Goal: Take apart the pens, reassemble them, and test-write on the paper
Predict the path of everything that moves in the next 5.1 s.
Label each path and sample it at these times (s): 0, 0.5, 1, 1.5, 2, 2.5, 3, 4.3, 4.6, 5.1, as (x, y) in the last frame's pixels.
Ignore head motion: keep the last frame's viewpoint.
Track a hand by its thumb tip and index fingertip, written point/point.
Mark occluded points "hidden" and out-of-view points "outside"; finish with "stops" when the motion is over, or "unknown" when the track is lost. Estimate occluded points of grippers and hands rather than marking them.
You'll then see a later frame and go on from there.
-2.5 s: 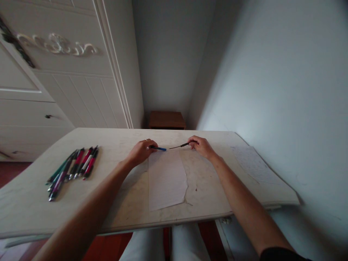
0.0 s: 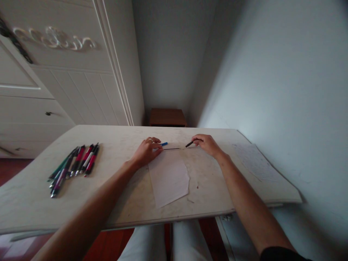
black pen barrel: (192, 142) (190, 139) (184, 143) (182, 143) (182, 143) (181, 146) (181, 147) (171, 147) stops
left hand: (162, 149)/(163, 150) (158, 152)/(159, 150) (158, 150)/(159, 152) (162, 148)/(163, 149) (161, 146)/(162, 147) (160, 147)/(161, 148) (159, 147)/(162, 147) (170, 151)/(171, 147) (172, 152)/(172, 149) (172, 151)/(171, 151)
right hand: (194, 142)/(191, 143) (192, 139)/(190, 138) (187, 143)/(183, 143) (176, 149)/(174, 150) (178, 149)/(177, 150) (183, 141)/(180, 142) (184, 144)/(184, 147) (179, 141)/(181, 152) (177, 143)/(180, 152) (177, 143)/(177, 150)

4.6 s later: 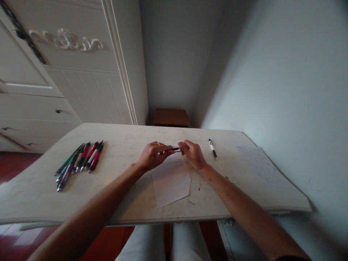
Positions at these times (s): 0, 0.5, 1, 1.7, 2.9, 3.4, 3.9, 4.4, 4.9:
left hand: (174, 152)/(174, 149) (173, 151)/(173, 151) (173, 149)/(173, 147) (170, 149)/(170, 154) (170, 148)/(169, 152) (169, 148)/(167, 155) (171, 142)/(168, 154) (169, 147)/(170, 146) (167, 141)/(167, 154)

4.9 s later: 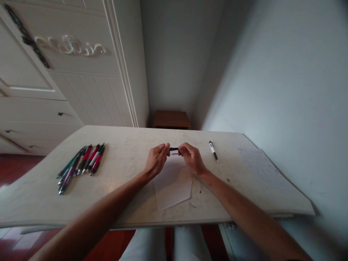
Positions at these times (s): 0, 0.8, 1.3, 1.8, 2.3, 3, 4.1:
left hand: (168, 144)/(168, 156) (167, 143)/(167, 153) (167, 143)/(167, 152) (168, 145)/(169, 143) (166, 146)/(169, 142) (173, 150)/(174, 148) (170, 151)/(173, 150)
right hand: (180, 147)/(179, 154) (174, 153)/(175, 142) (176, 149)/(179, 148) (197, 141)/(191, 142) (196, 147)/(189, 143) (181, 150)/(180, 151) (181, 150)/(179, 150)

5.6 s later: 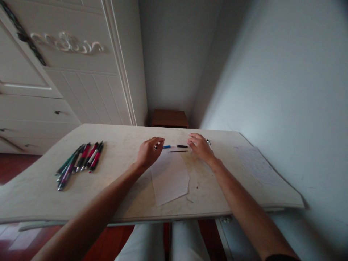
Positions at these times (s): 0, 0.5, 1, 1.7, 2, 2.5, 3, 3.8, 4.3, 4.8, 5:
left hand: (163, 143)/(165, 141) (155, 137)/(158, 136) (161, 149)/(160, 147) (159, 150)/(157, 151) (158, 149)/(156, 150) (159, 150)/(158, 152) (160, 144)/(159, 146) (162, 149)/(162, 149) (163, 146)/(163, 147) stops
right hand: (188, 141)/(186, 143) (200, 133)/(196, 135) (194, 136)/(191, 138) (180, 149)/(179, 149) (180, 150)/(179, 151) (179, 151)/(178, 151) (183, 145)/(181, 147) (181, 148)/(179, 150) stops

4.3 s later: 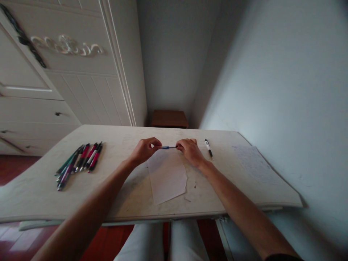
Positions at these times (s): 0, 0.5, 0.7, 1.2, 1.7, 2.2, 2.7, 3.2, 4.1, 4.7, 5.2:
blue pen barrel: (163, 147) (163, 148) (163, 148) (163, 148) (163, 148) (163, 148) (161, 147) (159, 135) (160, 143) (165, 148) (167, 148)
thin ink refill: (173, 147) (173, 147) (173, 147) (173, 147) (173, 147) (173, 147) (182, 140) (184, 137) (181, 143) (178, 147) (179, 147)
left hand: (161, 146)/(161, 147) (160, 146)/(161, 147) (160, 145)/(160, 146) (161, 146)/(160, 147) (162, 147)/(161, 147) (164, 148)/(162, 147) (159, 149)/(159, 146) (157, 139)/(157, 137) (156, 144)/(157, 143) (162, 149)/(163, 147) (164, 149)/(165, 148)
right hand: (177, 147)/(176, 147) (176, 148)/(175, 147) (177, 148)/(176, 147) (177, 147)/(176, 147) (176, 147)/(175, 147) (176, 147)/(175, 147) (184, 140)/(183, 140) (187, 137)/(186, 136) (183, 143)/(182, 143) (178, 146)/(177, 147) (178, 145)/(177, 145)

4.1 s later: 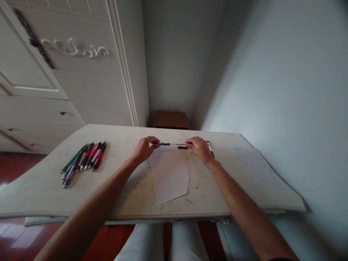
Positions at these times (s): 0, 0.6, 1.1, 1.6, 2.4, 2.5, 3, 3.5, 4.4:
blue pen barrel: (163, 144) (168, 149) (170, 149) (168, 150) (169, 149) (170, 149) (169, 150) (168, 147) (166, 147)
thin ink refill: (184, 144) (181, 148) (182, 147) (180, 149) (180, 148) (180, 148) (180, 149) (181, 145) (176, 147)
left hand: (159, 144)/(160, 143) (164, 149)/(165, 147) (167, 150)/(168, 148) (166, 152)/(168, 150) (168, 151)/(166, 142) (168, 152)/(166, 142) (168, 152)/(166, 143) (166, 149)/(163, 139) (163, 149)/(164, 141)
right hand: (186, 144)/(184, 144) (181, 147)/(179, 148) (181, 146)/(180, 146) (179, 149)/(178, 149) (180, 148)/(178, 146) (179, 149)/(178, 147) (179, 148)/(178, 147) (186, 144)/(190, 130) (190, 146)/(190, 148)

